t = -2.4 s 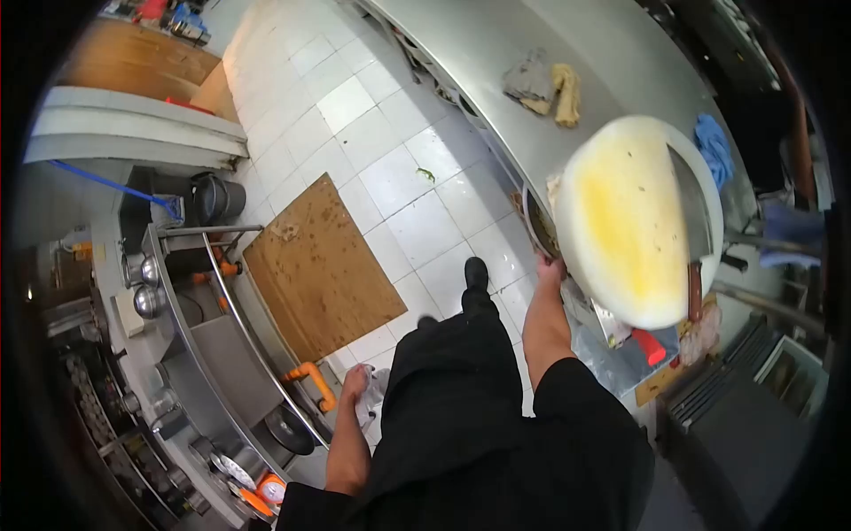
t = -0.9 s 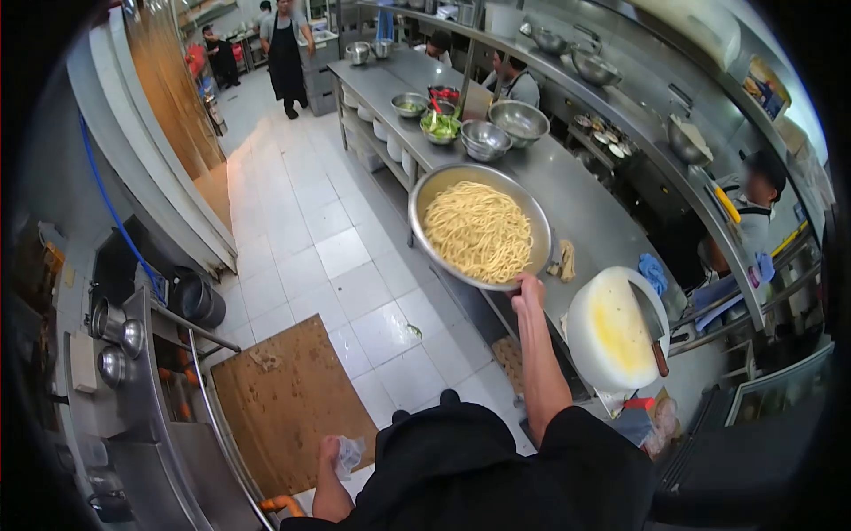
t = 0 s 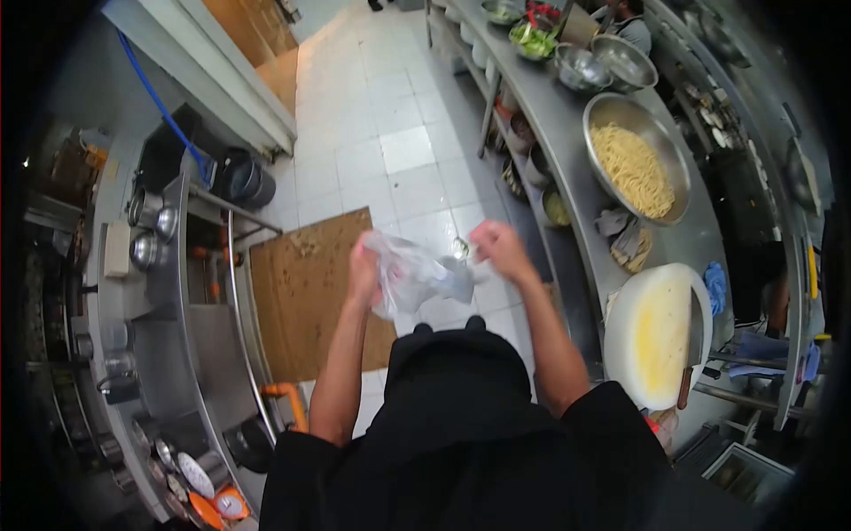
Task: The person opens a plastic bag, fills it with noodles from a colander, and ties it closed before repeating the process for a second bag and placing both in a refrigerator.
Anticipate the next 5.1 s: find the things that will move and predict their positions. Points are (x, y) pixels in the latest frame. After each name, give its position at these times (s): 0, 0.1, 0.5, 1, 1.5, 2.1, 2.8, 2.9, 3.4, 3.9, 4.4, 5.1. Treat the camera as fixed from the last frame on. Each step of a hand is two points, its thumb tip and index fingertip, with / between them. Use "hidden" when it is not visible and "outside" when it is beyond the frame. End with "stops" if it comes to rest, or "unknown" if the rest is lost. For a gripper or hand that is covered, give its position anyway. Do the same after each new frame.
clear plastic bag: (418, 276) (421, 272) (406, 263) (396, 298) (426, 300) (457, 280) (430, 265) (425, 264) (449, 233) (418, 271) (429, 277) (473, 285)
left hand: (374, 242)/(382, 241) (365, 235)/(375, 231) (348, 254)/(370, 250) (331, 280)/(324, 267) (359, 281)/(363, 263) (460, 329)/(461, 317) (399, 250)/(395, 267) (397, 251)/(392, 264) (450, 275)/(437, 269) (329, 269)/(332, 267) (399, 260)/(401, 233) (326, 383)/(323, 383)
right hand: (473, 236)/(474, 243) (493, 220)/(492, 228) (472, 277)/(479, 273) (463, 266)/(466, 262) (479, 252)/(481, 235) (474, 301)/(483, 299) (441, 279)/(433, 276) (440, 279)/(434, 282) (440, 247)/(443, 253) (502, 246)/(511, 241) (472, 239)/(466, 236) (527, 296)/(524, 293)

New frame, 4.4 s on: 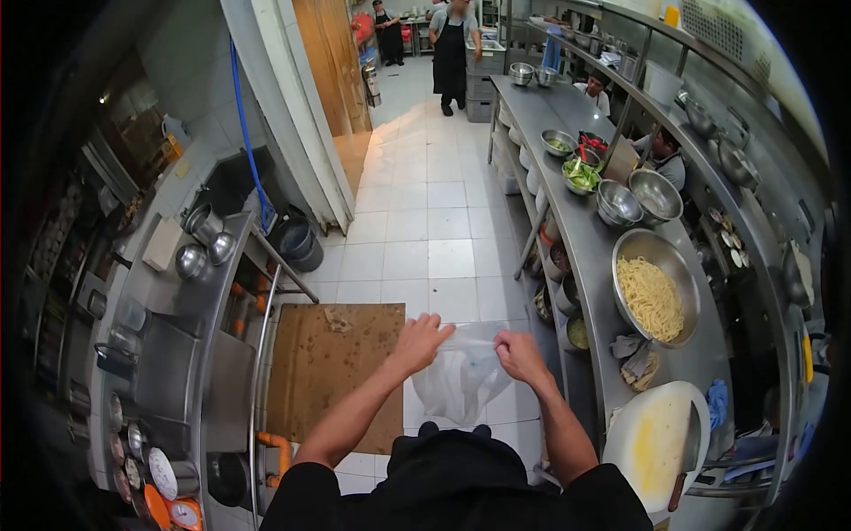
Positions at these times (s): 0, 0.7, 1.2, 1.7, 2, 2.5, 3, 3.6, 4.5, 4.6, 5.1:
clear plastic bag: (461, 372) (494, 388) (528, 363) (500, 362) (481, 367) (469, 328) (486, 363) (448, 346) (421, 351) (411, 347) (388, 334)
left hand: (439, 353)/(446, 330) (332, 445)/(328, 445) (454, 363)/(444, 324) (457, 317)/(452, 301) (428, 373)/(424, 359) (440, 329)/(433, 295) (399, 363)/(403, 362) (364, 305)/(376, 290) (373, 333)/(395, 304) (383, 367)/(402, 331) (346, 322)/(337, 302)
right hand: (505, 346)/(501, 343) (541, 403)/(538, 401) (494, 351)/(491, 348) (540, 359)/(537, 331) (480, 425)/(479, 415) (540, 325)/(537, 320) (524, 380)/(521, 374) (465, 390)/(473, 351) (453, 358)/(452, 346) (446, 359)/(442, 340) (462, 329)/(455, 303)

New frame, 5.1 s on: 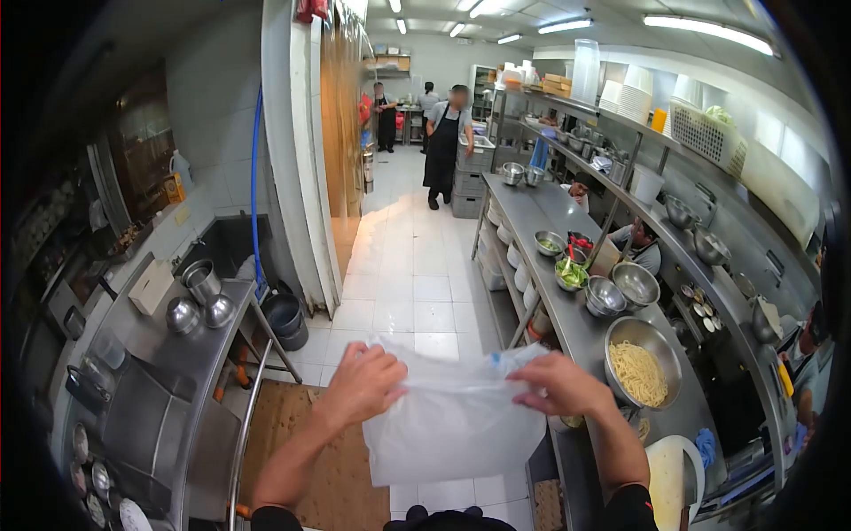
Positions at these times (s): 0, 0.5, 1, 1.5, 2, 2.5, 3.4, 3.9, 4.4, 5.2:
clear plastic bag: (452, 418) (465, 460) (433, 459) (460, 468) (496, 415) (559, 413) (595, 389) (623, 432) (624, 411) (626, 406)
left hand: (403, 408)/(395, 390) (412, 489)/(417, 480) (401, 462)/(404, 453) (406, 488)/(410, 480) (430, 463)/(431, 456) (539, 417)/(530, 408) (579, 362)/(573, 364) (615, 403)/(609, 406) (597, 383)/(597, 386) (606, 355)/(611, 350)
right hand: (521, 408)/(515, 388) (498, 496)/(499, 486) (479, 475)/(475, 469) (520, 482)/(518, 479) (545, 468)/(539, 457) (601, 437)/(601, 425) (631, 417)/(634, 410) (666, 432)/(667, 435) (664, 405)/(672, 404) (666, 405)/(670, 407)

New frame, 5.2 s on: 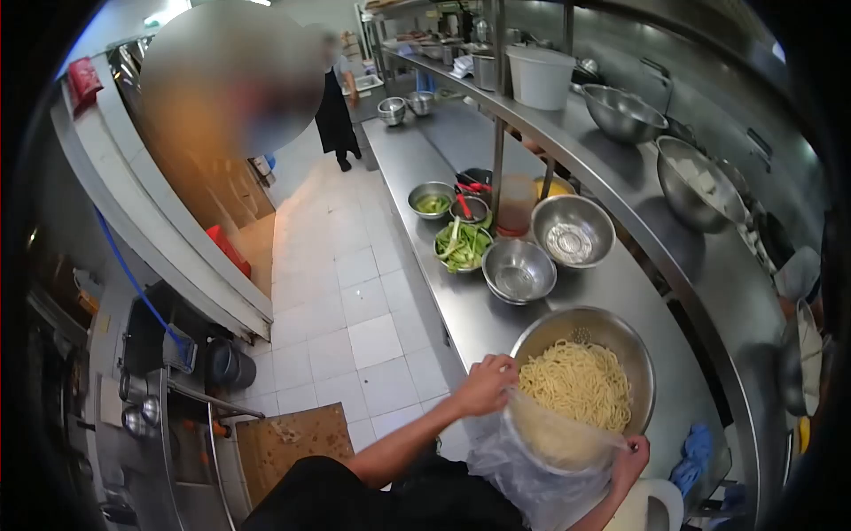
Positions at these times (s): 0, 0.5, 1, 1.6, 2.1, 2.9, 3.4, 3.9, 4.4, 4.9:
large steel colander: (581, 388) (581, 388) (581, 388) (581, 388) (581, 388) (579, 385) (577, 389) (535, 378) (503, 294) (471, 293)
clear plastic bag: (545, 467) (543, 457) (545, 445) (543, 454) (546, 459) (553, 443) (542, 446) (487, 472) (470, 412) (455, 418)
pile of yellow noodles: (572, 396) (572, 396) (572, 396) (572, 396) (572, 396) (570, 399) (567, 403) (536, 376) (510, 287) (471, 309)
left hand: (506, 397)/(516, 387) (504, 394)/(507, 388) (440, 363)/(441, 323) (516, 376)/(518, 341) (527, 407)/(542, 381) (531, 357)/(521, 338) (526, 363)/(504, 352) (416, 373)/(405, 349) (359, 322)/(337, 297) (327, 316)/(314, 318)
right hand: (623, 441)/(629, 445) (624, 460)/(623, 462) (631, 445)/(639, 447) (633, 429)/(639, 439) (626, 440)/(633, 438) (637, 410)/(654, 410) (632, 416)/(648, 418) (596, 445)/(626, 440) (601, 356)/(638, 359) (566, 379)/(626, 364)

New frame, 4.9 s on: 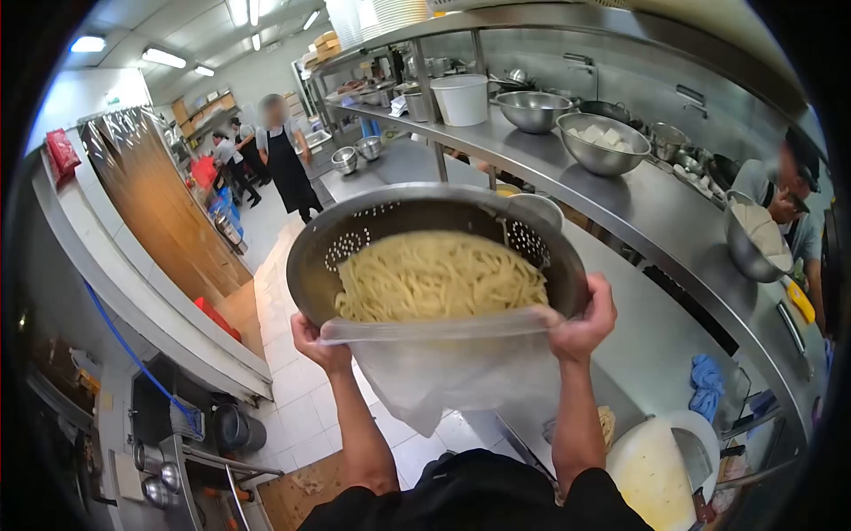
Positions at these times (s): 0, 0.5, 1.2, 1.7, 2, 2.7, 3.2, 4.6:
large steel colander: (436, 265) (467, 288) (551, 278) (578, 270) (573, 267) (551, 275) (561, 279) (594, 315)
clear plastic bag: (449, 368) (462, 396) (509, 397) (525, 412) (515, 416) (521, 417) (513, 414) (557, 401)
pile of yellow noodles: (440, 280) (470, 310) (537, 341) (552, 349) (546, 356) (531, 350) (531, 366) (570, 401)
left hand: (328, 317)/(317, 324) (346, 327)/(335, 325) (422, 296)/(379, 253) (433, 310)/(424, 272) (428, 304)/(437, 313) (452, 330)/(455, 297) (413, 305)/(435, 307) (503, 317)/(483, 330)
right hand: (526, 305)/(574, 283) (564, 339)/(606, 330) (625, 390)/(681, 341) (653, 369)/(670, 357) (636, 380)/(660, 359) (647, 375)/(660, 361) (645, 418)/(673, 394) (659, 387)/(665, 407)

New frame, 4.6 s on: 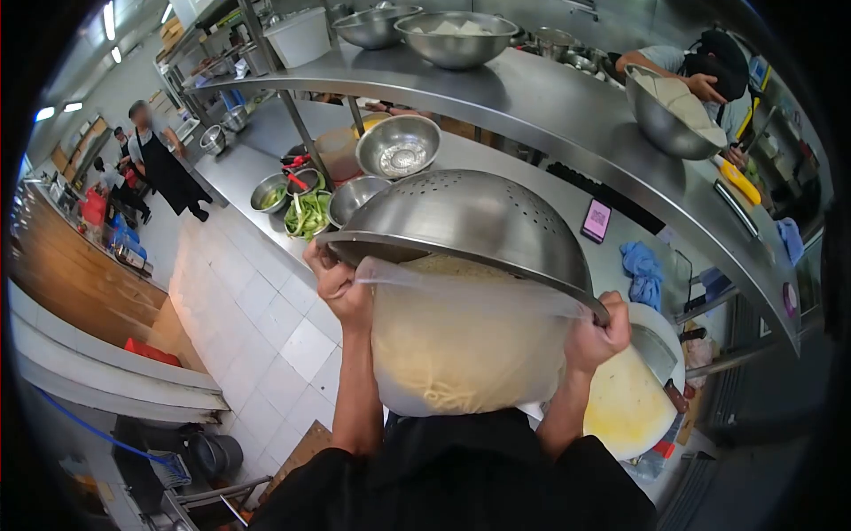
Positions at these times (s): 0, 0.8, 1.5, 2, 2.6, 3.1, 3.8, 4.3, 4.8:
large steel colander: (465, 235) (443, 259) (439, 264) (442, 270) (449, 268) (419, 219) (427, 189) (406, 187) (480, 137)
clear plastic bag: (465, 339) (459, 344) (465, 344) (471, 352) (473, 350) (453, 320) (432, 287) (426, 283) (444, 333)
pile of yellow noodles: (463, 352) (457, 347) (464, 348) (469, 355) (471, 353) (450, 327) (428, 286) (433, 291) (445, 335)
left hand: (375, 259)/(360, 279) (385, 283)/(358, 272) (395, 314)/(389, 301) (391, 311)/(398, 298) (396, 300)/(394, 289) (368, 235)/(367, 225) (343, 224)/(345, 217) (336, 223)/(334, 207) (401, 286)/(403, 271)
right hand: (587, 295)/(601, 319) (551, 287)/(570, 310) (546, 281)/(568, 299) (552, 303)/(569, 299) (553, 296)/(577, 300) (563, 265)/(584, 296) (564, 246)/(571, 250) (558, 256)/(567, 286) (552, 278)/(564, 272)

